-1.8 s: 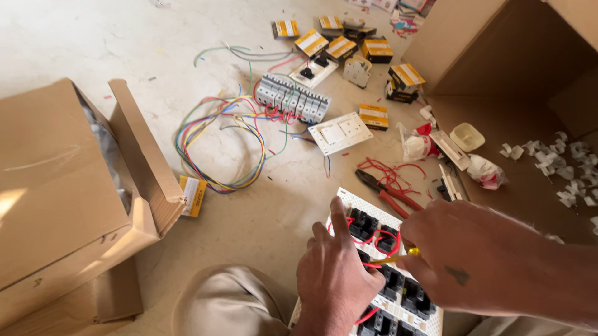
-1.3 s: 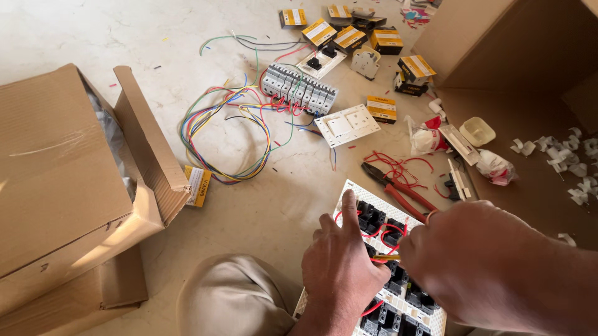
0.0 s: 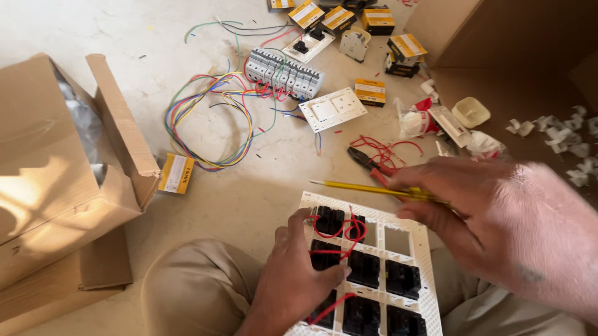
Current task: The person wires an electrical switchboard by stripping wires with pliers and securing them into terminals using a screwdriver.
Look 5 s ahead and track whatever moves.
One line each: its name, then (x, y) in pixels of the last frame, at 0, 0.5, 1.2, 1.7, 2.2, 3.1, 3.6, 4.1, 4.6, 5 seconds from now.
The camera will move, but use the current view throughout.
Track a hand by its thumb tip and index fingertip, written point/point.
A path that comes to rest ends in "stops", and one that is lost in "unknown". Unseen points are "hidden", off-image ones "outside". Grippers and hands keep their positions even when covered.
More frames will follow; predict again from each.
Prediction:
yellow screwdriver: (392, 192) (339, 228) (364, 195) (386, 163) (400, 142) (389, 137) (381, 174) (370, 203) (377, 194) (389, 185)
short red jumper wire: hidden hidden hidden hidden hidden (387, 153) (393, 211) (372, 240) (376, 238) (370, 222)
left hand: (345, 268)/(311, 206) (341, 292)/(321, 291) (351, 248)/(335, 244) (363, 257)/(351, 255) (367, 244)/(355, 246) (369, 246)/(360, 247) (364, 237)/(357, 241) (350, 225)/(353, 237) (356, 223)/(360, 233) (355, 208)/(357, 217)
right hand: (400, 209)/(400, 188) (340, 246)/(343, 242) (356, 215)/(354, 225) (401, 161)/(396, 156) (397, 153)/(394, 150) (386, 151)/(389, 146) (377, 192)/(375, 188) (357, 218)/(355, 218) (359, 213)/(355, 210) (362, 196)/(358, 198)

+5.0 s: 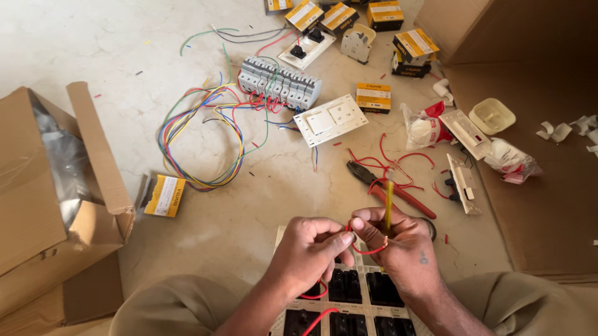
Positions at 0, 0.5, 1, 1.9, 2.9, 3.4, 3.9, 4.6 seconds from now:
yellow screwdriver: (389, 209) (387, 210) (382, 213) (418, 203) (362, 237) (361, 225) (361, 228) (357, 237)
short red jumper wire: (366, 252) (365, 249) (355, 254) (349, 250) (341, 257) (345, 246) (343, 241) (337, 238)
left hand: (349, 236)/(352, 246) (342, 231)/(347, 237) (340, 231)/(347, 238) (349, 251)/(351, 263) (349, 251)/(354, 253) (342, 245)/(342, 244) (341, 240)/(346, 242) (345, 242)/(339, 241)
right hand: (358, 222)/(354, 222) (354, 225)/(350, 225) (351, 231)/(348, 226) (392, 197)/(385, 208) (372, 246)/(353, 233) (358, 245)/(366, 250) (356, 246)/(357, 222) (359, 243)/(361, 239)

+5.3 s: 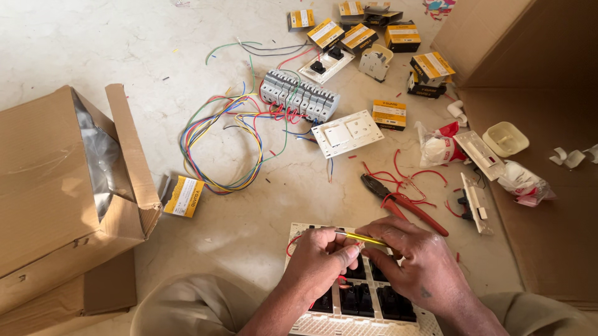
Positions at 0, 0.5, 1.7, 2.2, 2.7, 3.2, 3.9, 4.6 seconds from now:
yellow screwdriver: (372, 241) (378, 232) (387, 253) (370, 256) (374, 229) (358, 208) (355, 204) (355, 204)
red-handled pliers: (396, 200) (396, 200) (396, 200) (396, 200) (396, 200) (396, 200) (402, 211) (408, 236)
short red jumper wire: (355, 250) (354, 246) (358, 256) (352, 246) (350, 243) (345, 230) (343, 224) (346, 229)
left hand: (355, 250)/(358, 253) (357, 246)/(355, 251) (346, 254)/(348, 252) (352, 248)/(349, 248) (348, 242)/(344, 243) (348, 232)/(349, 232) (346, 224)/(348, 224) (341, 227)/(341, 227)
right hand: (369, 249)/(363, 231) (362, 251)/(361, 245) (367, 250)/(376, 265) (378, 254)/(362, 235) (363, 237)/(366, 251) (367, 224)/(367, 206) (398, 226)/(418, 231) (462, 255)/(428, 188)

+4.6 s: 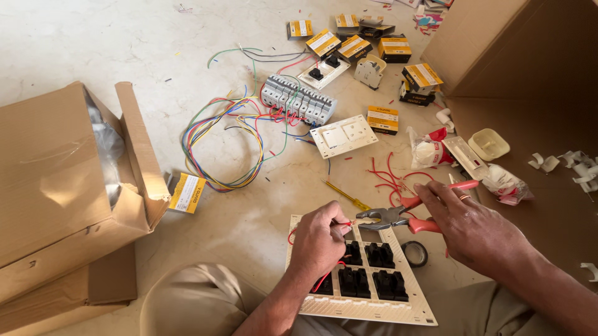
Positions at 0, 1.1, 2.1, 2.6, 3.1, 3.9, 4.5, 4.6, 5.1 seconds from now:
red-handled pliers: (407, 214) (416, 217) (414, 255) (404, 224) (423, 264) (405, 227) (414, 251) (410, 231) (384, 184)
short red jumper wire: (344, 225) (346, 228) (346, 230) (348, 229) (350, 236) (346, 229) (343, 231) (344, 228) (337, 221)
left hand: (339, 223)/(339, 223) (342, 232)/(341, 227) (339, 239)/(345, 230) (338, 230)/(341, 225) (343, 242)/(347, 234) (341, 230)/(342, 226) (340, 235)/(343, 228) (342, 230)/(343, 226) (342, 218)/(338, 218)
right hand: (451, 250)/(420, 187) (459, 229)/(442, 195) (441, 266)/(451, 280) (448, 235)/(436, 186) (447, 273)/(456, 288) (449, 243)/(440, 200) (434, 261)/(449, 276) (433, 244)/(450, 259) (391, 200)/(396, 180)

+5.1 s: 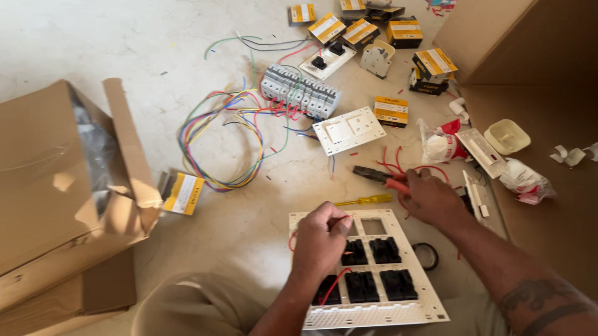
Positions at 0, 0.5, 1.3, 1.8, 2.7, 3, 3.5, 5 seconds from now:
yellow screwdriver: (363, 201) (361, 206) (351, 206) (346, 224) (349, 223) (354, 215) (350, 220) (387, 190)
short red jumper wire: (343, 222) (341, 226) (334, 223) (331, 226) (336, 226) (336, 231) (345, 235) (342, 240)
left hand: (348, 219)/(343, 219) (342, 224)/(344, 222) (332, 223)/(330, 221) (330, 231)/(329, 226) (335, 233)/(328, 233) (327, 237)/(320, 238) (331, 242)/(327, 240) (322, 245)/(323, 241)
right hand: (400, 197)/(406, 176) (372, 211)/(367, 203) (345, 218)/(344, 226) (343, 237)/(353, 235) (342, 235)/(351, 238) (351, 225)/(356, 220) (349, 230)/(359, 223) (383, 195)/(379, 183)

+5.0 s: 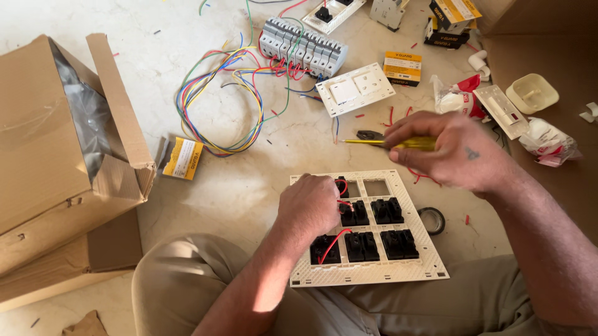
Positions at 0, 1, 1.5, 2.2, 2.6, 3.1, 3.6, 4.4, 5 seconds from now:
yellow screwdriver: (392, 143) (362, 159) (358, 157) (359, 156) (354, 161) (357, 159) (359, 160) (357, 162) (352, 161)
right hand: (390, 155)/(386, 143) (352, 147)/(361, 109) (348, 142)/(352, 121) (360, 118)/(351, 116) (352, 124)/(357, 115) (356, 118)/(353, 115) (356, 122)/(353, 116) (355, 121)/(350, 114) (351, 134)/(352, 121)

